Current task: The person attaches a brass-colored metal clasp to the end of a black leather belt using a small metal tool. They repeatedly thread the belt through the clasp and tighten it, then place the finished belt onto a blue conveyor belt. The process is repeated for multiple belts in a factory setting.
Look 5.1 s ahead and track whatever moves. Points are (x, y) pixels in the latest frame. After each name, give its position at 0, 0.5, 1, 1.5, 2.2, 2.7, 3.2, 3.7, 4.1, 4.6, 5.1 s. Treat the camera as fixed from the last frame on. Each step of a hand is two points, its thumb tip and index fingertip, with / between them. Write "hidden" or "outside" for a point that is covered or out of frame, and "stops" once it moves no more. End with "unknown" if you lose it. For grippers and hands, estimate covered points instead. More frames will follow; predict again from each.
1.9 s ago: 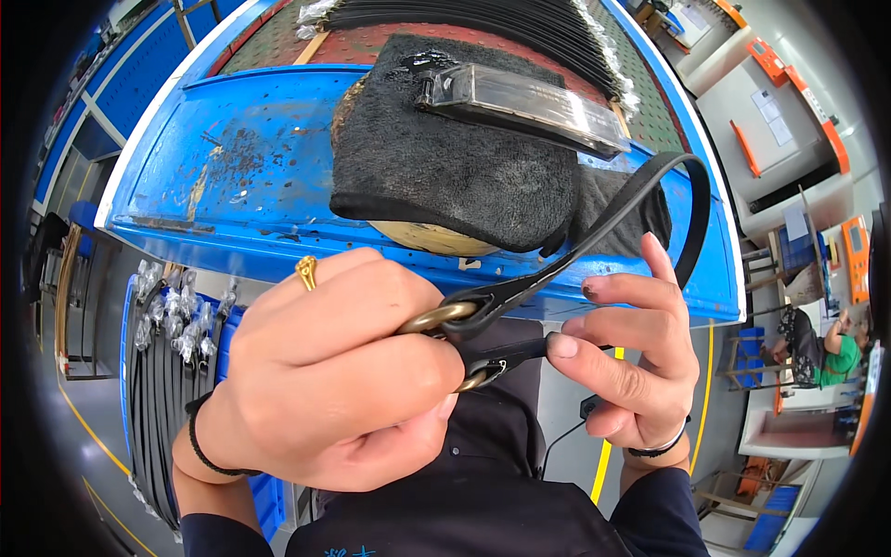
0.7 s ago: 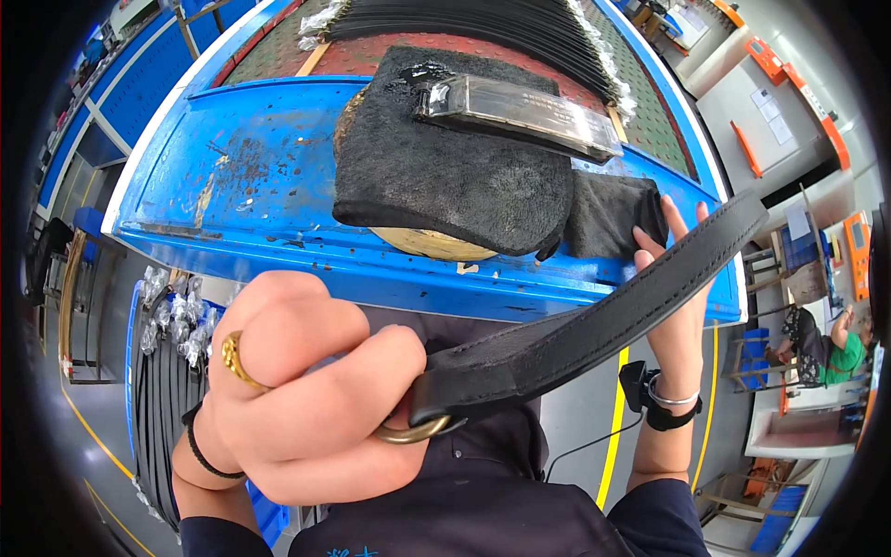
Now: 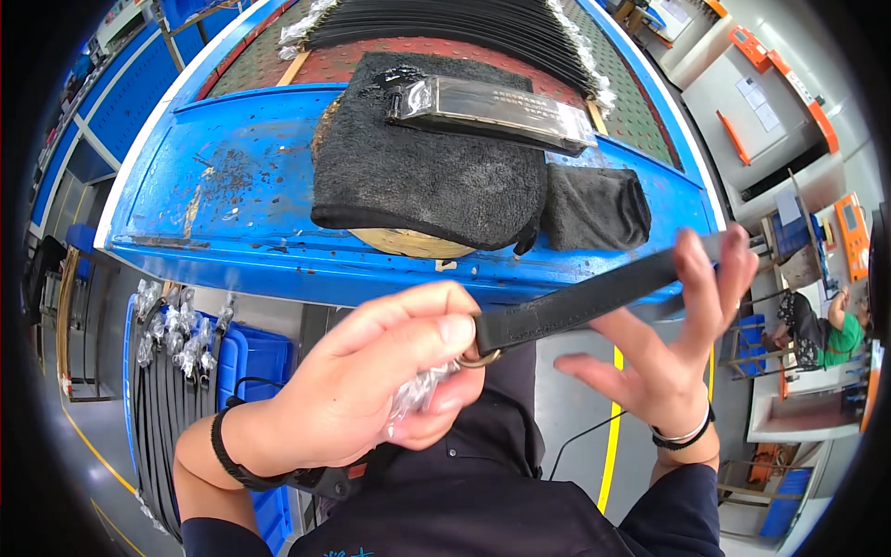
black leather strap with brass clasps: (599, 297) (583, 308) (494, 310) (456, 343) (490, 442) (496, 444) (489, 433) (454, 387) (439, 394) (485, 354) (493, 350)
clear box-shaped roller applicator tool: (491, 111) (491, 111) (491, 111) (502, 114) (562, 361) (551, 367) (553, 365) (566, 370) (551, 373) (596, 168) (493, 116)
left hand: (460, 322)/(470, 355) (415, 434)/(395, 339) (354, 393)/(368, 374) (319, 406)/(319, 396) (365, 419)/(364, 411) (370, 425)/(367, 415) (353, 421)/(358, 406) (380, 425)/(357, 416) (384, 431)/(353, 421) (347, 423)/(328, 412) (347, 417)/(337, 406)
right hand: (584, 349)/(606, 319) (573, 351)/(580, 305) (559, 374)/(553, 299) (570, 151)/(584, 104) (686, 385)/(694, 268) (676, 396)/(686, 274) (678, 412)/(705, 286) (710, 382)/(695, 261) (699, 384)/(686, 256) (730, 208)/(689, 148) (605, 132)/(590, 116)

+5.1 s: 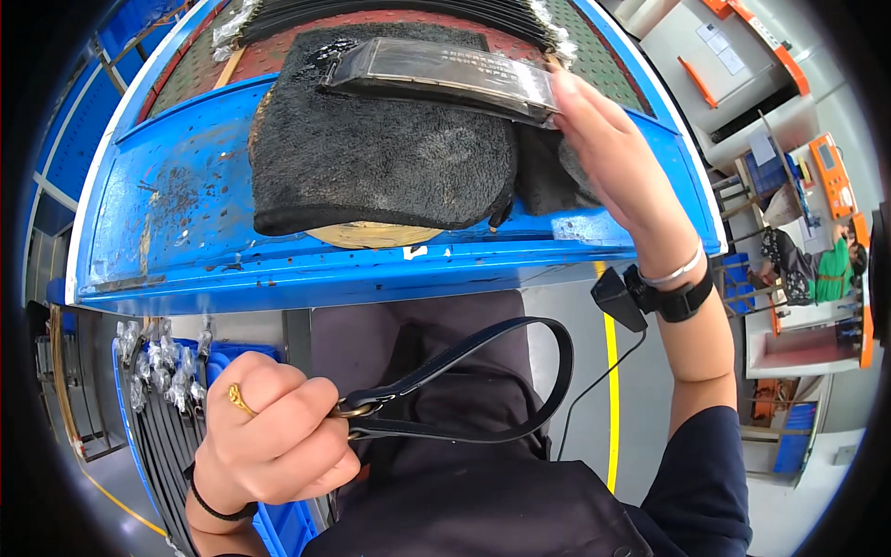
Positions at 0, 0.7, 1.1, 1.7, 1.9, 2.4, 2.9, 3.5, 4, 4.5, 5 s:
black leather strap with brass clasps: (480, 338) (499, 322) (496, 328) (481, 351) (484, 353) (467, 358) (469, 368) (463, 377) (465, 382) (454, 396) (459, 395)
left hand: (338, 436)/(325, 429) (381, 418)/(381, 409) (383, 423)/(385, 414) (379, 434)/(359, 424) (381, 439)/(363, 427) (366, 442)/(350, 430) (316, 445)/(324, 425) (309, 450)/(318, 437) (333, 449)/(336, 436) (330, 450)/(332, 439) (346, 453)/(330, 449)
right hand: (573, 83)/(552, 68) (498, 479)/(476, 412) (510, 481)/(476, 418) (567, 401)/(530, 317) (525, 477)/(483, 381) (604, 280)/(555, 206) (544, 433)/(510, 353) (653, 295)/(608, 233) (551, 462)/(488, 379) (523, 473)/(470, 402) (551, 446)/(480, 377)

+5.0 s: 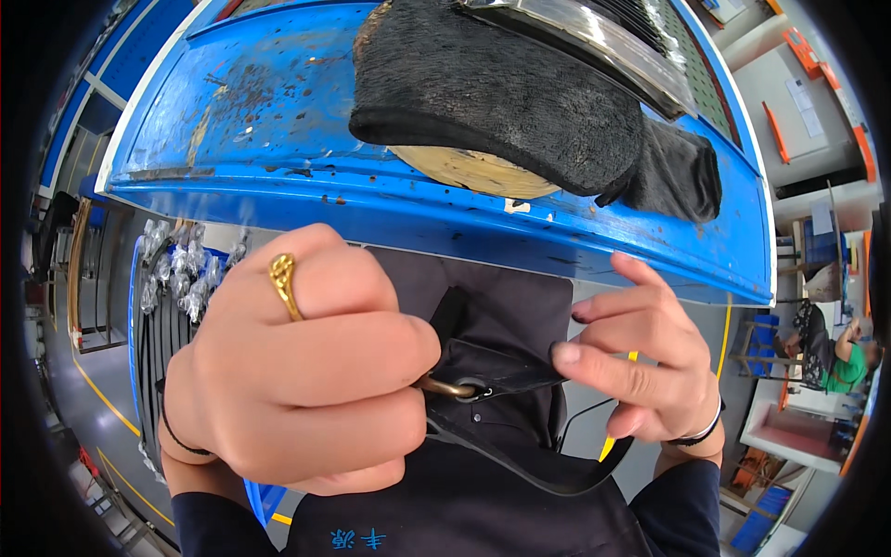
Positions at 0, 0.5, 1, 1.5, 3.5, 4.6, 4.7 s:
black leather strap with brass clasps: (543, 373) (567, 377) (581, 372) (585, 354) (657, 173) (657, 193) (656, 197)
clear box-shaped roller applicator tool: (585, 43) (585, 43) (585, 43) (585, 43) (726, 337) (712, 339) (714, 335)
left hand: (389, 414)/(375, 407) (428, 432)/(369, 420) (461, 464)/(374, 428) (363, 429)/(340, 409) (463, 345)/(501, 308) (446, 353)/(504, 319) (439, 355)/(500, 325)
right hand: (620, 448)/(557, 357) (706, 207)/(705, 178) (599, 500)/(563, 386) (726, 217)/(703, 158) (794, 393)/(814, 250) (809, 385)/(796, 234) (810, 375)/(792, 229)

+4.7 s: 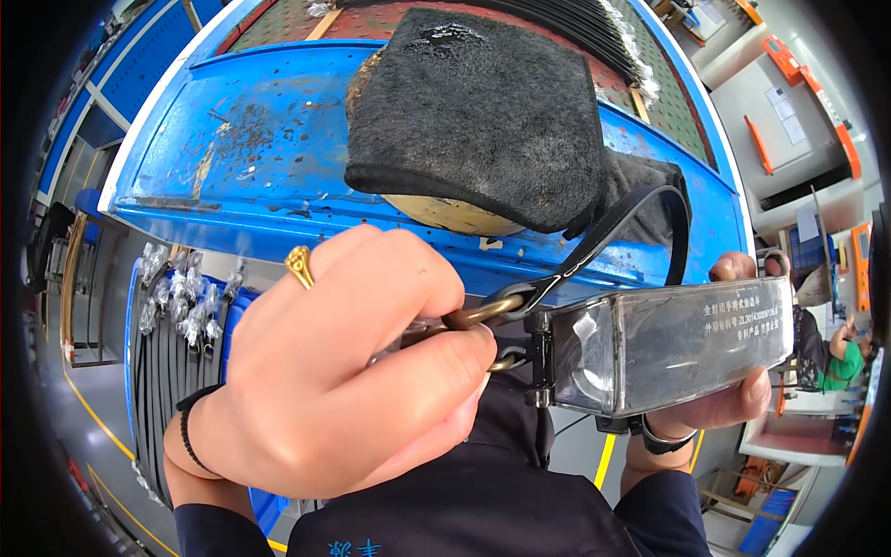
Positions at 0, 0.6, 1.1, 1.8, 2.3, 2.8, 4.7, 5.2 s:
black leather strap with brass clasps: (601, 233) (585, 167) (217, 21) (571, 154) (590, 61) (614, 84) (571, 128) (632, 197)
clear box-shaped roller applicator tool: (660, 347) (812, 305) (584, 79) (568, 75) stops
left hand: (421, 371)/(470, 345) (399, 356)/(397, 315) (127, 249)/(158, 248) (357, 338)/(307, 328) (453, 391)/(458, 388) (452, 400)/(465, 392) (361, 398)/(345, 383) (395, 416)/(400, 407)
right hand: (770, 376)/(755, 243) (829, 370)/(837, 292) (663, 105)/(646, 81) (628, 238)/(632, 215) (510, 475)/(512, 402) (527, 514)/(505, 423) (654, 245)/(643, 219) (640, 481)/(610, 367)

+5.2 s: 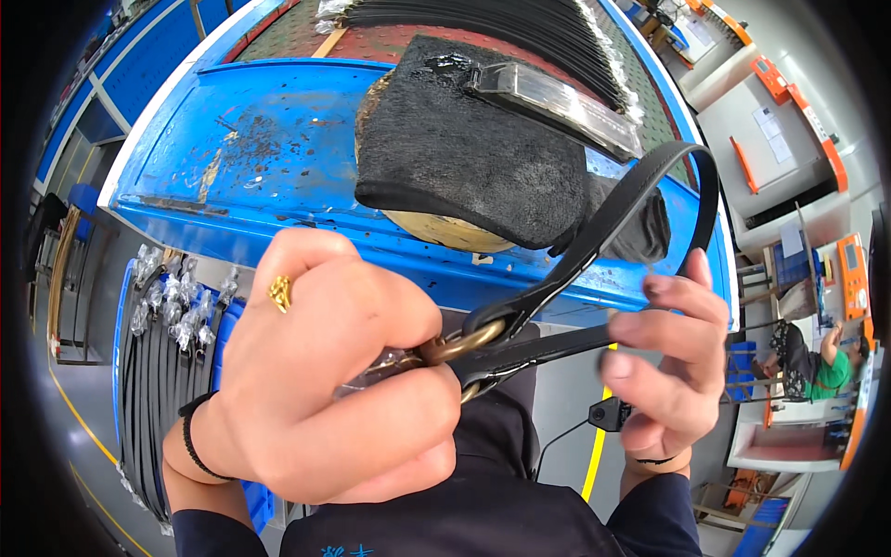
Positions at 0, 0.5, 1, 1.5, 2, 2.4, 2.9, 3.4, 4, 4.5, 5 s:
black leather strap with brass clasps: (613, 216) (612, 238) (612, 250) (586, 176) (570, 143) outside outside outside (490, 24) (494, 39) (504, 47)
left hand: (402, 409)/(411, 396) (402, 420)/(409, 413) (407, 423)/(407, 416) (378, 418)/(364, 399) (380, 414)/(362, 388) (480, 363)/(468, 333) (503, 362)/(527, 272) (274, 25)/(283, 5) (313, 35)/(308, 32) stops
right hand: (627, 464)/(595, 364) (570, 486)/(539, 377) (620, 442)/(579, 322) (628, 252)/(631, 219) (628, 268)/(632, 244) (534, 388)/(534, 326) (588, 289)/(560, 286) (715, 192)/(726, 204) (656, 136)/(662, 137) (640, 131)/(651, 135) (632, 132)/(636, 132)

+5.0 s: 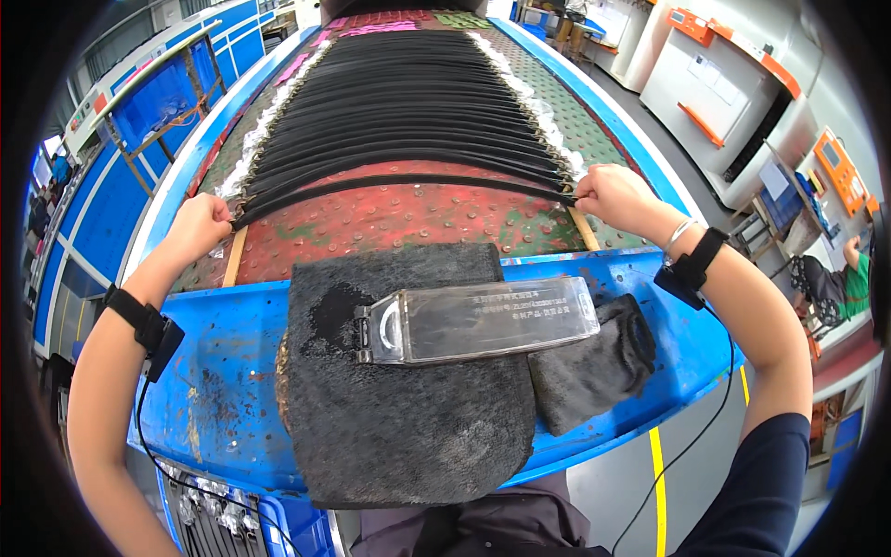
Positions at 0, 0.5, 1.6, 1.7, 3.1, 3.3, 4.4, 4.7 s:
black leather strap with brass clasps: (408, 178) (402, 177) (393, 166) (396, 165) (397, 165) (398, 164) (327, 210) (327, 210)
left hand: (223, 230)/(216, 227) (227, 225)/(227, 226) (226, 228)/(224, 228) (228, 229)/(224, 227) (226, 225)/(222, 223) (225, 227)/(219, 223) (270, 545)/(250, 539) (265, 545)/(255, 543)
right hand: (583, 206)/(587, 202) (586, 206)/(591, 200) (576, 203)/(578, 199) (577, 202)/(581, 195) (605, 210)/(608, 202) (625, 227)/(627, 217) (634, 472)/(603, 476) (544, 517)/(531, 511)

